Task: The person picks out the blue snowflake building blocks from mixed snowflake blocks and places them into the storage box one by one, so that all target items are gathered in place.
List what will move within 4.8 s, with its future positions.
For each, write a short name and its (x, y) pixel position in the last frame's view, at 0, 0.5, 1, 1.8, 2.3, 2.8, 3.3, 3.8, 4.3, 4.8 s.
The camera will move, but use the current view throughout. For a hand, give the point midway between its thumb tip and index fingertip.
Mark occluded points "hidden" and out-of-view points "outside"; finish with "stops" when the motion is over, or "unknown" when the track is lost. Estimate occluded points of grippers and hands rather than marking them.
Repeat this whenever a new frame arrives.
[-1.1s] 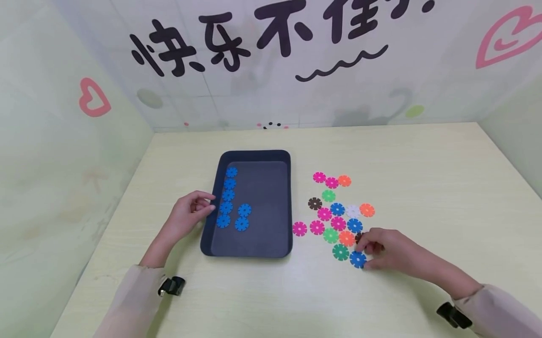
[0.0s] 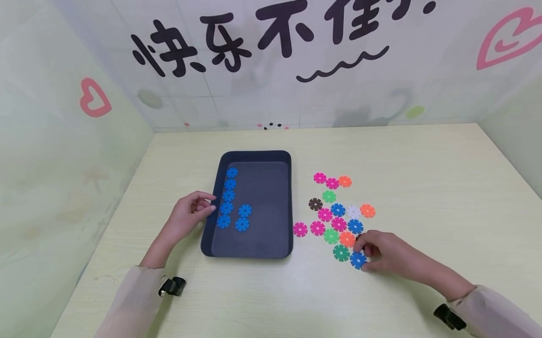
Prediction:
blue snowflake block: (358, 260) (359, 261) (360, 262) (343, 257) (303, 237) (298, 229) (280, 215) (255, 200) (239, 194) (238, 194)
right hand: (360, 264) (360, 264) (362, 266) (345, 260) (303, 236) (293, 227) (275, 211) (250, 195) (234, 188) (235, 187)

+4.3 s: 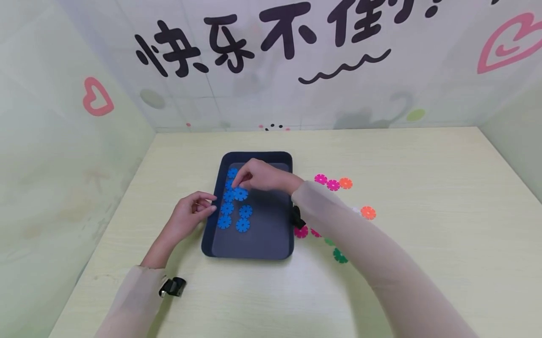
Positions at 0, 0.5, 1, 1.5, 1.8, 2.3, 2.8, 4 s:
right hand: (236, 188) (237, 188) (241, 189) (243, 191) (244, 191) (240, 185) (262, 176) (350, 217)

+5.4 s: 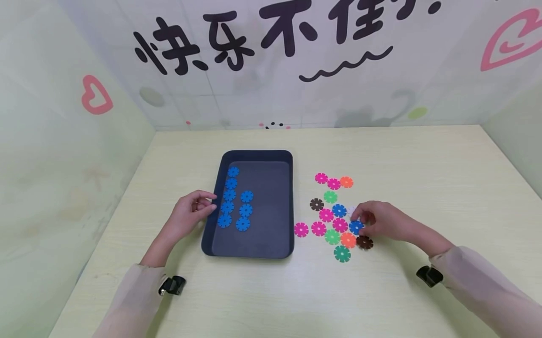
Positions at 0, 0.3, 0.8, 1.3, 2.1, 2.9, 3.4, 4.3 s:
blue snowflake block: (357, 227) (356, 226) (356, 227) (357, 227) (357, 227) (349, 222) (307, 207) (252, 177)
right hand: (359, 230) (359, 229) (358, 230) (358, 231) (358, 230) (350, 221) (308, 205) (250, 171)

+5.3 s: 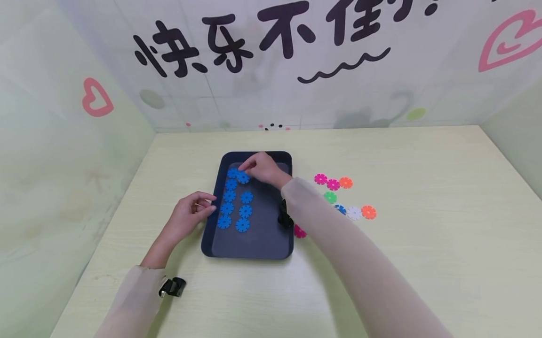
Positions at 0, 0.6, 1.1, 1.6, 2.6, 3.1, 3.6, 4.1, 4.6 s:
right hand: (243, 171) (248, 178) (247, 174) (249, 164) (319, 184) (340, 202) (342, 209) stops

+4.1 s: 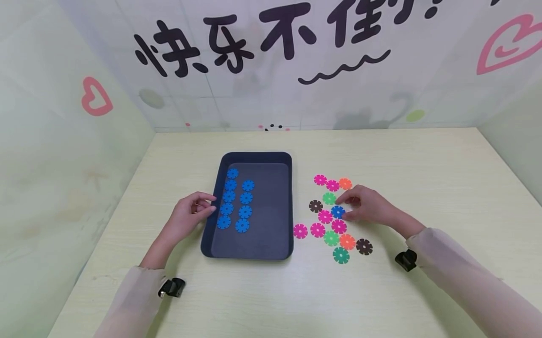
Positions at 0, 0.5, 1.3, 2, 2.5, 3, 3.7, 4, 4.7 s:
blue snowflake block: (338, 212) (338, 212) (340, 209) (337, 204) (311, 195) (286, 187) (254, 169) (244, 166) (244, 168)
right hand: (341, 212) (342, 213) (344, 211) (342, 202) (314, 193) (286, 182) (254, 163) (244, 160) (247, 163)

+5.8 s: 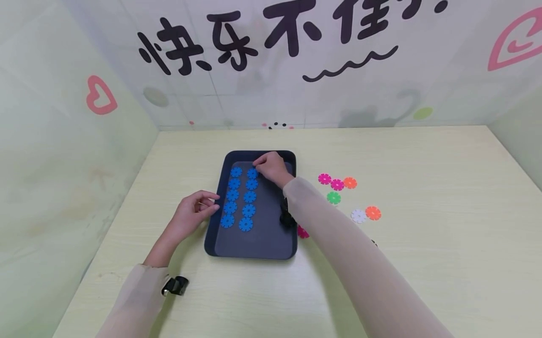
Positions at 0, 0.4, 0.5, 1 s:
right hand: (255, 165) (252, 155) (255, 150) unknown

